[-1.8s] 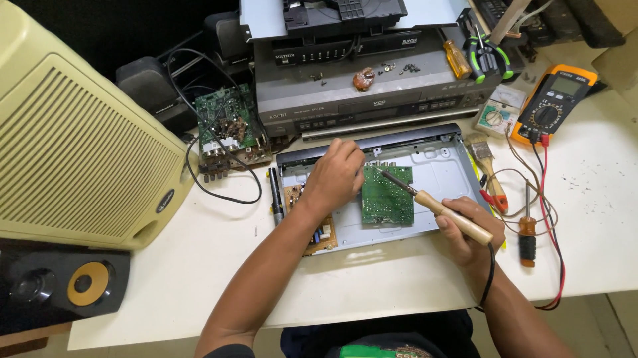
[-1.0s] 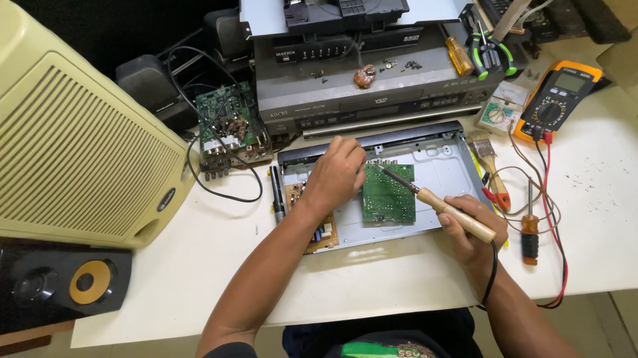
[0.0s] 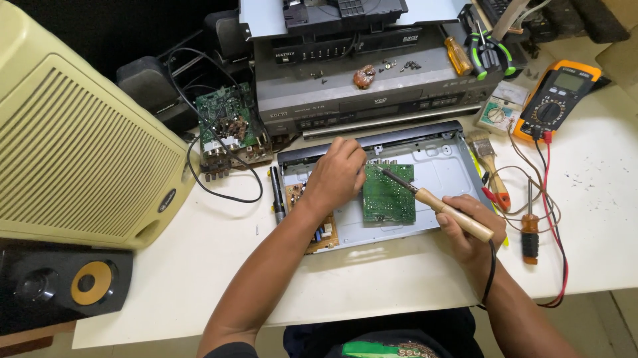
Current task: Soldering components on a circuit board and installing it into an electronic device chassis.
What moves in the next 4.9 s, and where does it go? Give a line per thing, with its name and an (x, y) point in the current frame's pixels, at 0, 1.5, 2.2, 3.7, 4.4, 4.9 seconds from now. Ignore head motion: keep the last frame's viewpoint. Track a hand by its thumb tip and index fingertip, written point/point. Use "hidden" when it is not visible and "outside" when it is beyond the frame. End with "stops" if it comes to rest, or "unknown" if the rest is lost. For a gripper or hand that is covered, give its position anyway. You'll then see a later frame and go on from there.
soldering iron with wooden handle: (433, 201) (433, 202) (432, 202) (433, 202) (561, 214) (637, 206)
right hand: (434, 212)/(442, 199) (434, 213)/(441, 200) (434, 212)/(441, 200) (435, 212)/(441, 199) (578, 229)/(588, 218) outside

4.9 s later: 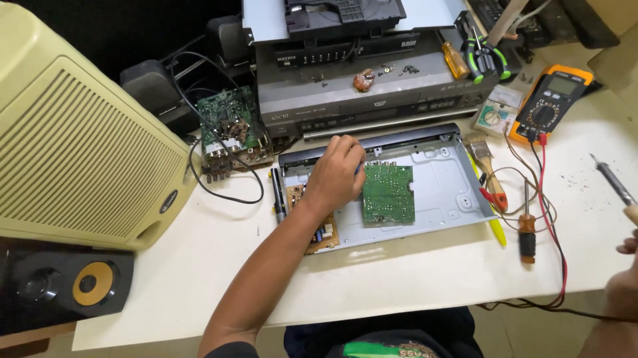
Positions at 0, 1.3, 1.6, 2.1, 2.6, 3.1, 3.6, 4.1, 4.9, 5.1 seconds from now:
soldering iron with wooden handle: (630, 208) (429, 204) (429, 204) (431, 205) (427, 210) stops
left hand: (361, 165)/(361, 160) (359, 171)/(357, 171) (359, 170)/(358, 171) (356, 170)/(357, 171) (352, 174)/(351, 175) stops
right hand: outside/(635, 213) (433, 215)/(441, 203) (432, 215)/(439, 203) (436, 215)/(442, 203) (431, 223)/(438, 209) stops

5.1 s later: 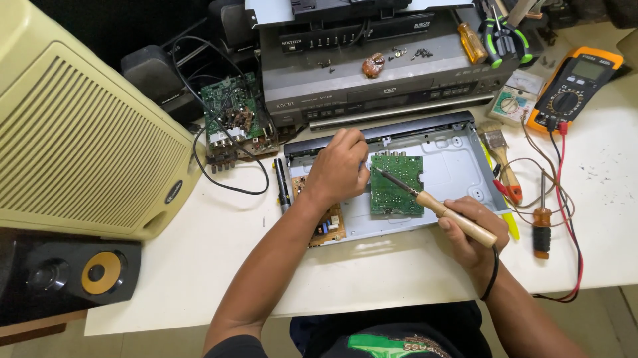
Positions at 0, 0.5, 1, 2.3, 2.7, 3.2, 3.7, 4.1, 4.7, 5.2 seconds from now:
soldering iron with wooden handle: (434, 204) (438, 204) (438, 205) (438, 204) (443, 204) (459, 209) (477, 214) (444, 209) (438, 211) (435, 211)
right hand: (440, 217)/(447, 203) (443, 216)/(450, 203) (442, 218)/(448, 204) (443, 216)/(449, 204) (450, 217)/(458, 204) (637, 234)/(610, 217) (486, 231)/(493, 213) (451, 221)/(459, 208) (444, 225)/(451, 211) (441, 225)/(449, 211)

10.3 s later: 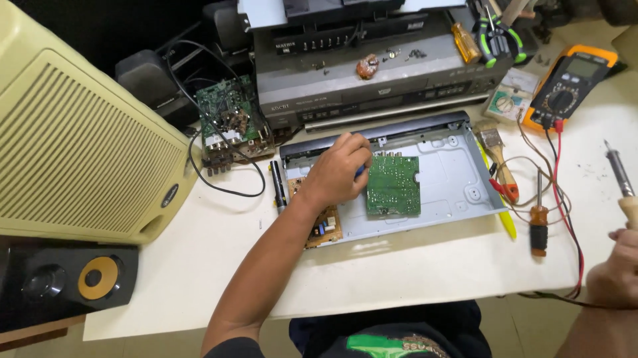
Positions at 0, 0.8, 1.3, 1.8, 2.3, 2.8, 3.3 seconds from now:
soldering iron with wooden handle: hidden (444, 214) (439, 213) (439, 214) (441, 216) (571, 221) (611, 203)

